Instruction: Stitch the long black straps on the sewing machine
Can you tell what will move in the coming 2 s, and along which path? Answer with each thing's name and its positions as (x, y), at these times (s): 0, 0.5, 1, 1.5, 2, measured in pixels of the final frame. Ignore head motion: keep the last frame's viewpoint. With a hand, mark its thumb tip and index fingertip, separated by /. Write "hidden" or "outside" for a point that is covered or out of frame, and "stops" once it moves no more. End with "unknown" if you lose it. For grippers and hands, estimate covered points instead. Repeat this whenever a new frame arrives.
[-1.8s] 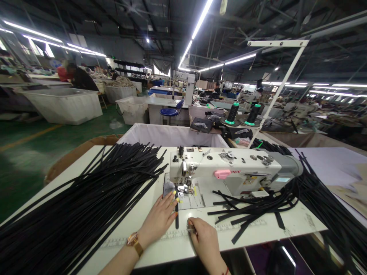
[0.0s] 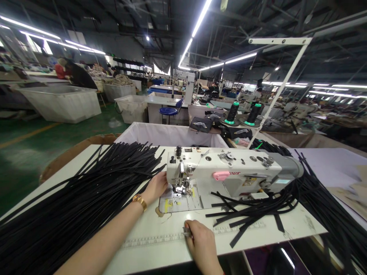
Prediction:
long black strap: hidden hidden hidden (167, 189) (152, 186)
left hand: (167, 181)/(172, 181) (172, 182)/(170, 182) (169, 184)/(167, 185) (164, 191)/(166, 191) (167, 202)/(169, 205)

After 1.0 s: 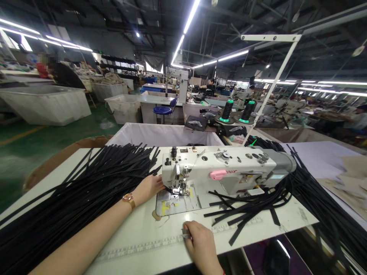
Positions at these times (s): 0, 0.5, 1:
long black strap: hidden (163, 192) (148, 189)
left hand: (166, 186)/(164, 188) (160, 194)/(163, 193) (164, 205)/(166, 208)

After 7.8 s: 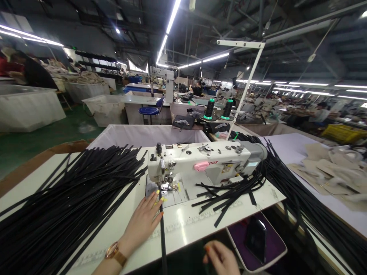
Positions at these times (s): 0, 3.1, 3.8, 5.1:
left hand: (161, 213)/(163, 200) (154, 206)/(159, 197) stops

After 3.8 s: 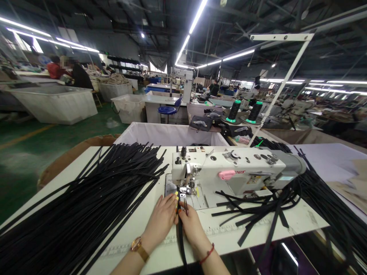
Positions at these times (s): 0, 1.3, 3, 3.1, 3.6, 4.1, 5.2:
long black strap: hidden hidden (165, 169) (163, 174) (168, 188) (165, 192) (158, 201)
long black strap: (181, 237) (181, 237) (197, 218) (199, 231) (163, 269) stops
small metal thread snips: (186, 206) (185, 207) (196, 226) (185, 214) (175, 199) (173, 201) (171, 210)
left hand: (173, 209)/(180, 200) (173, 210)/(179, 199) (166, 183)/(166, 185) (164, 187)/(165, 189) (164, 190)/(163, 193) (162, 193)/(162, 195) (149, 201)/(154, 200)
right hand: (179, 211)/(174, 208) (181, 212)/(177, 212) (189, 224)/(187, 224) (185, 216)/(182, 220) (173, 190)/(170, 196) (173, 193)/(173, 197) (171, 210)/(169, 207)

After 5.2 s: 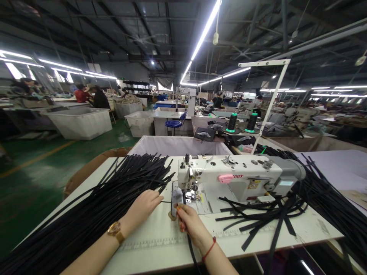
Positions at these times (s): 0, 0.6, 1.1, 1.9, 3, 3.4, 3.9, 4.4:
long black strap: (166, 202) (157, 243) (157, 245) (160, 245) (154, 221) stops
small metal thread snips: (177, 209) (167, 248) (169, 242) (168, 249) (178, 258) hidden hidden hidden
left hand: (159, 201)/(163, 201) (152, 232)/(159, 236) (154, 237)/(160, 239) (160, 242)/(162, 241) (164, 263)/(174, 265) (165, 262)/(175, 270) (164, 262)/(173, 266) (163, 263)/(171, 269)
right hand: (177, 208)/(176, 207) (167, 251)/(168, 251) (170, 245)/(172, 247) (168, 249)/(171, 252) (177, 257)/(176, 266) (176, 258)/(176, 267) (176, 260)/(175, 265) (175, 264)/(175, 267)

